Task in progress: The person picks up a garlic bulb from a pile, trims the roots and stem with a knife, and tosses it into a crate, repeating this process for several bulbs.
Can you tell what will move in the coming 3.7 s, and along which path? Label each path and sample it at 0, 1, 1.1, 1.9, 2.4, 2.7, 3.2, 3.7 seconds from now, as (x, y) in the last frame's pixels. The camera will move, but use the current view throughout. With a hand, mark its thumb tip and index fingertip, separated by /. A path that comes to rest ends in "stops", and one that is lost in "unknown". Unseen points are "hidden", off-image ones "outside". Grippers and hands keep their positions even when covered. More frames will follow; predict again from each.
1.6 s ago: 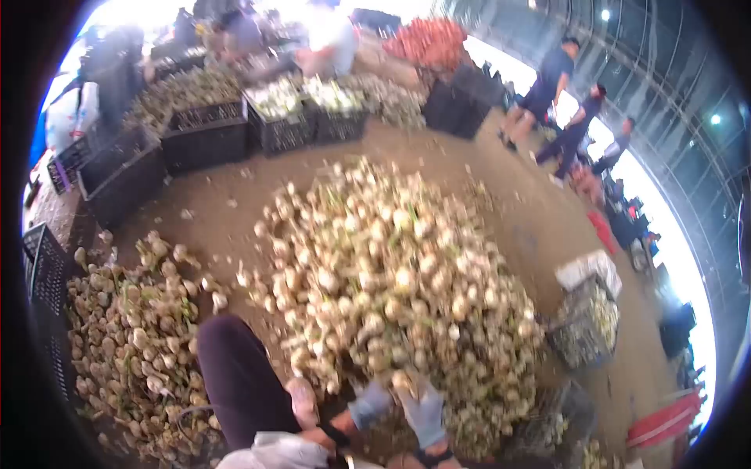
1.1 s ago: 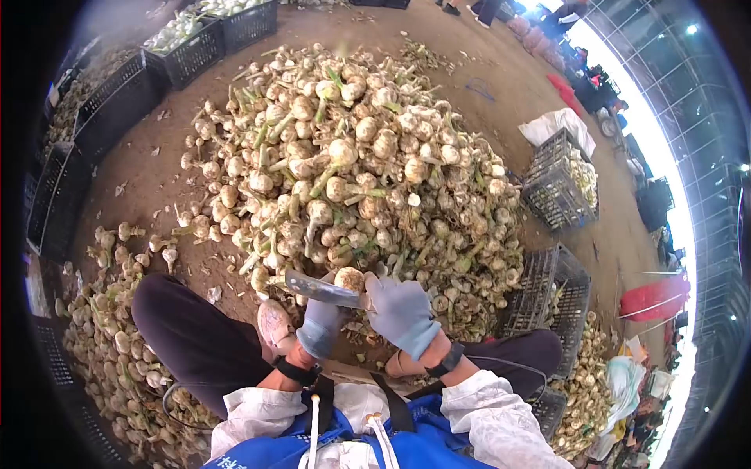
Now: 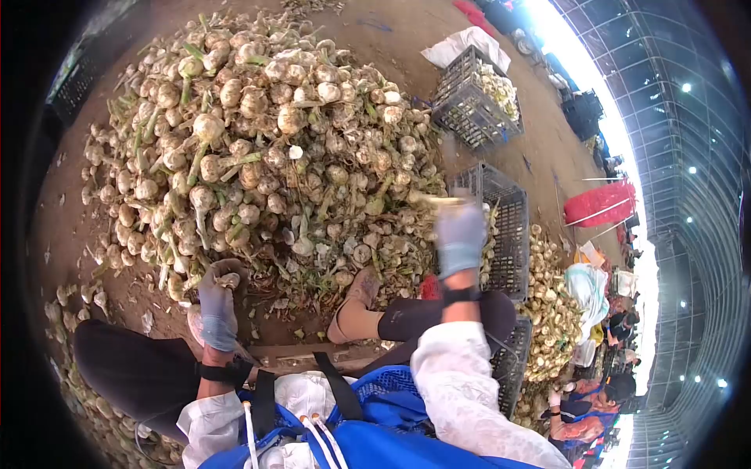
metal trimming knife: hidden hidden hidden hidden (343, 250) (327, 262) (332, 248) (327, 278)
garlic bulb: hidden (271, 267) (262, 262) (236, 259) (232, 259) (233, 258) (233, 257) (226, 262)
left hand: (235, 276)/(237, 262) (280, 277)/(284, 270) (270, 270)/(274, 259) (237, 256)/(242, 250) (237, 270)/(239, 256) (241, 271)/(241, 255) (240, 273)/(242, 259) (227, 271)/(232, 261)
right hand: (435, 204)/(446, 202) (296, 292)/(298, 270) (286, 294)/(283, 268) (365, 254)/(364, 244) (377, 251)/(371, 243) (345, 272)/(344, 260) (363, 252)/(362, 245) (351, 277)/(346, 264)

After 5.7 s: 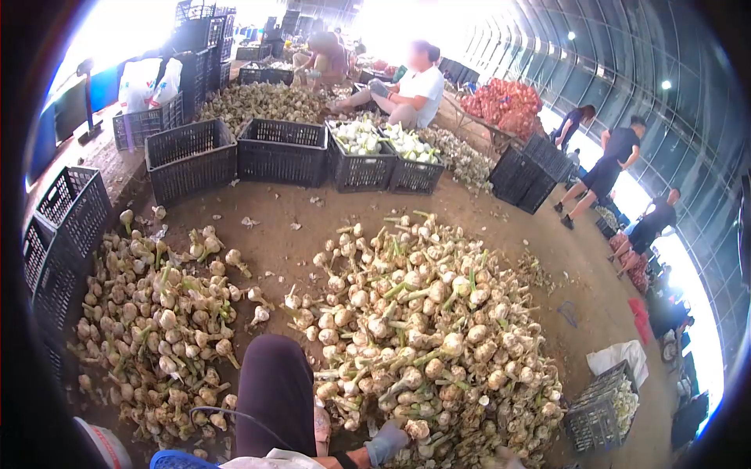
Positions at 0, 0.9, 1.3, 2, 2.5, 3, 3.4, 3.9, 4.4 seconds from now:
metal trimming knife: hidden hidden hidden (372, 423) (408, 405) (543, 429) (544, 412) (544, 395) (378, 448)
garlic bulb: (417, 429) (385, 413) (391, 416) (380, 417) (373, 416) (502, 423) hidden hidden hidden
garlic bulb: hidden hidden hidden hidden hidden hidden hidden (510, 409) (399, 411)
left hand: (411, 434)/(421, 426) (381, 431)/(387, 435) (388, 431)/(399, 428) (365, 422)/(369, 411) (366, 419)/(371, 407) (378, 423)/(385, 409) (387, 423)/(394, 421) (376, 413)/(382, 417) (394, 416)/(405, 417)
right hand: (495, 463)/(511, 451) outside outside (402, 447)/(410, 437) (393, 440)/(406, 422) (507, 446)/(518, 439) (542, 447)/(549, 441) (511, 405)/(513, 407) (398, 455)/(407, 439)

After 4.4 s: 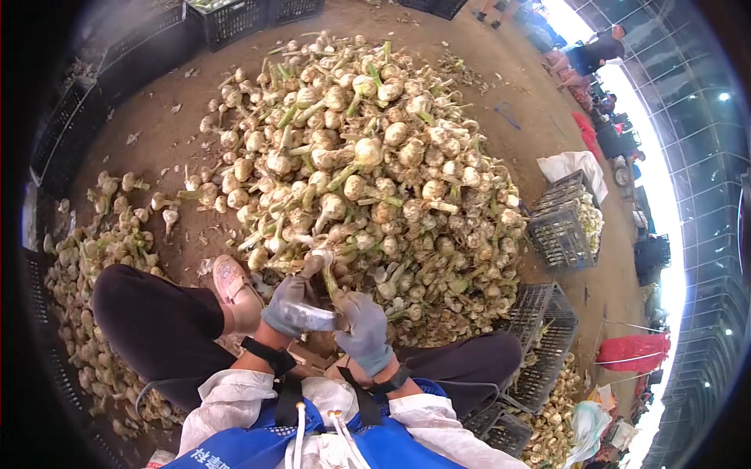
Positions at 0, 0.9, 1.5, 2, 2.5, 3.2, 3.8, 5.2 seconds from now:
metal trimming knife: (315, 317) (392, 269) (487, 194) (293, 336) (316, 292) (330, 271) (363, 267) (311, 351)
garlic bulb: (322, 258) (406, 285) hidden hidden hidden hidden hidden hidden
garlic bulb: hidden hidden (460, 212) (311, 263) (333, 280) (324, 284) (324, 281) (324, 268)
left hand: (316, 267)/(334, 263) (345, 284)/(364, 302) (311, 260)/(325, 273) (335, 316)/(331, 283) (328, 307)/(342, 292) (326, 282)/(329, 275) (326, 277)/(326, 262) (331, 279)/(343, 269)
right hand: (342, 316)/(342, 293) (414, 295)/(424, 267) (464, 205)/(463, 200) (320, 328)/(316, 309) (358, 307)/(363, 288) (359, 288)/(360, 272) (353, 292)/(353, 287) (341, 337)/(336, 313)

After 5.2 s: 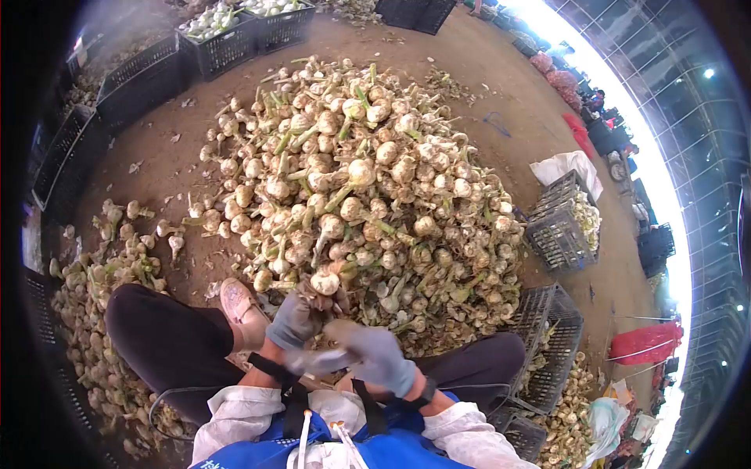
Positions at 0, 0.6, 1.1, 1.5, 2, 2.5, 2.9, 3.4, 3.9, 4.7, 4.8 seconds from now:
metal trimming knife: (317, 361) (321, 309) (328, 319) (337, 273) (330, 279) (413, 220) (363, 252) (323, 300) (308, 318) (311, 307) (312, 315)
garlic bulb: (325, 283) (337, 302) (341, 310) (340, 297) (321, 293) (67, 223) hidden hidden hidden hidden hidden
garlic bulb: hidden hidden hidden hidden hidden (406, 239) (382, 233) (327, 282) (332, 303) (325, 295) (330, 302)
left hand: (332, 293)/(342, 283) (333, 317)/(341, 303) (335, 322)/(342, 311) (338, 311)/(337, 292) (323, 297)/(323, 291) (100, 257)/(108, 226) (326, 289)/(338, 283) (320, 303)/(315, 275) (320, 328)/(333, 316) (327, 321)/(327, 293) (322, 319)/(327, 296)
right hand: (344, 347)/(338, 324) (363, 318)/(365, 312) (365, 319)/(365, 307) (345, 303)/(348, 293) (350, 297)/(350, 280) (404, 239)/(413, 236) (383, 276)/(384, 259) (363, 314)/(361, 288) (360, 323)/(357, 296) (360, 316)/(362, 305) (360, 324)/(362, 309)

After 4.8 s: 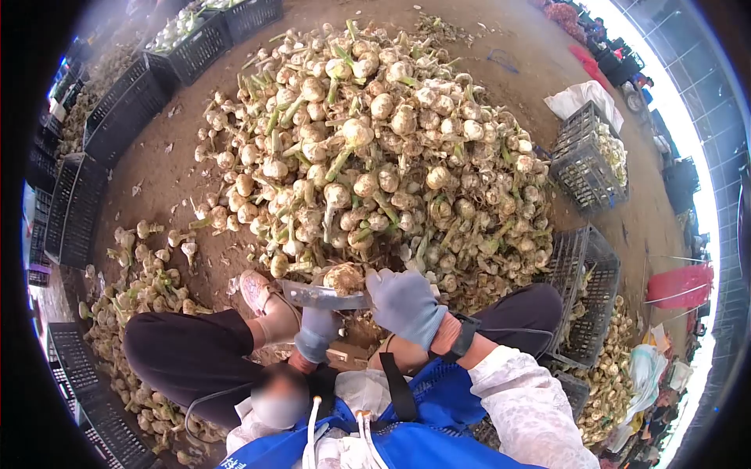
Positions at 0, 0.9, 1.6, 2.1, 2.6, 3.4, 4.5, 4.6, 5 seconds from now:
metal trimming knife: (324, 298) (396, 236) (391, 228) (397, 155) (358, 246) (363, 250) (376, 258) (396, 260) (353, 182)
garlic bulb: (344, 279) (354, 276) (281, 256) hidden hidden hidden hidden hidden hidden
garlic bulb: hidden hidden hidden (401, 180) (342, 269) (345, 292) (338, 261) (305, 247) (49, 293)
left hand: (338, 299)/(340, 274) (323, 265)/(324, 256) (263, 243)/(274, 234) (231, 243)/(238, 227) (351, 280)/(354, 263) (345, 288)/(342, 272) (335, 264)/(334, 254) (309, 244)/(312, 242) (107, 305)/(103, 257)
right hand: (377, 300)/(377, 283) (377, 264)/(365, 269) (398, 247)/(402, 241) (398, 192)/(402, 168) (364, 285)/(347, 249) (401, 267)/(402, 258) (387, 266)/(389, 257) (405, 256)/(406, 249) (371, 199)/(377, 177)

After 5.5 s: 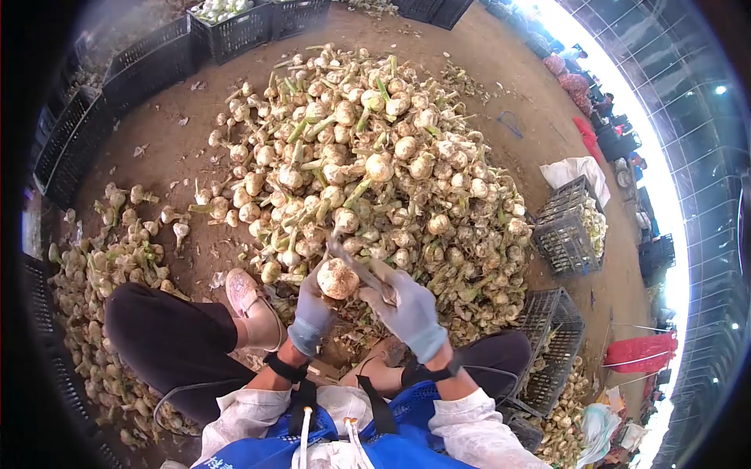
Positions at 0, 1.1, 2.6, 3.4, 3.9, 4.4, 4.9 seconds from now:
metal trimming knife: (358, 267) (338, 301) (359, 272) (425, 212) (335, 307) (325, 311) (353, 314)
garlic bulb: hidden hidden hidden (412, 244) (351, 287) (352, 295) (360, 301)
left hand: (352, 287)/(347, 260) (337, 305)/(335, 280) (346, 287)/(347, 283) (305, 261)/(299, 223) (357, 307)/(349, 273) (365, 315)/(359, 290) (359, 316)/(363, 301)
right hand: (362, 294)/(370, 265) (372, 303)/(369, 281) (377, 295)/(381, 281) (411, 243)/(418, 235) (378, 318)/(383, 287) (374, 316)/(378, 299) (387, 311)/(382, 287)

